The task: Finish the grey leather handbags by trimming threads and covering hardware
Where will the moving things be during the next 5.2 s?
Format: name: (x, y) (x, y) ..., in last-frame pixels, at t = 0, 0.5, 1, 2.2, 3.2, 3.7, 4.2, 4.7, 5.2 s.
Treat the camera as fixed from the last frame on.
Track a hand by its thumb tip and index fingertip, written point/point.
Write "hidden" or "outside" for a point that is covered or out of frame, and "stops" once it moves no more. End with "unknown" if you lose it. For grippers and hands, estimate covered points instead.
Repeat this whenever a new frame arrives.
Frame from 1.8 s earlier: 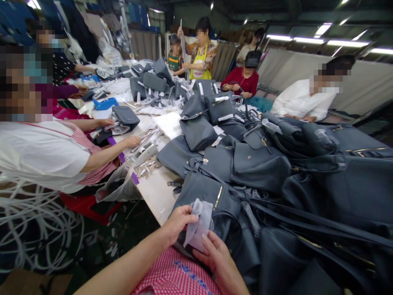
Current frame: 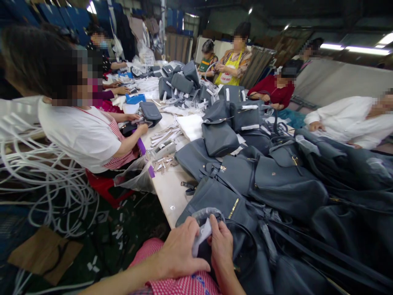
grey leather handbag with gold zipper: (215, 220) (217, 216) (219, 216) (228, 220) hidden hidden (223, 215) stops
translucent white wrapping sheet: (202, 234) (200, 228) (207, 224) (210, 234) hidden hidden (206, 227) stops
small strip of clear tape: hidden hidden hidden hidden outside outside (223, 255) (209, 229) (210, 227)
left hand: (204, 262)/(197, 240) (192, 232)/(188, 236) (201, 238)/(208, 241) (218, 228)/(214, 226) unknown
right hand: (211, 215)/(214, 231) (214, 215)/(212, 229) (212, 216)/(211, 229) (220, 226)/(213, 225) unknown

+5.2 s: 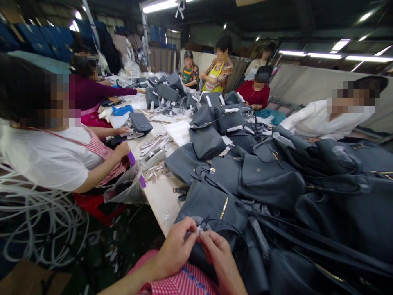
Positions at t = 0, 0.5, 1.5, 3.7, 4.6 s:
grey leather handbag with gold zipper: (212, 217) (213, 216) (212, 217) (267, 64) hidden
translucent white wrapping sheet: (198, 232) (195, 234) (188, 250) hidden hidden
left hand: (194, 232)/(196, 236) (193, 232)/(194, 229) (197, 243)/(189, 236) (141, 207)/(142, 209) (197, 219)/(194, 224)
right hand: (201, 230)/(203, 247) (196, 234)/(197, 250) (199, 235)/(196, 221) (315, 63)/(289, 84) (253, 224)/(256, 237)

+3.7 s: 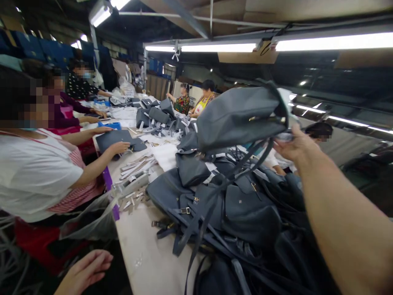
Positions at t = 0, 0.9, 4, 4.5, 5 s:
grey leather handbag with metal snap: hidden hidden (204, 241) (192, 210) (191, 235)
left hand: (106, 255)/(108, 256) (175, 270)/(171, 277) (182, 249)/(193, 240) unknown
right hand: (276, 123)/(260, 134) (237, 275)/(240, 292) (235, 263)/(230, 274) unknown

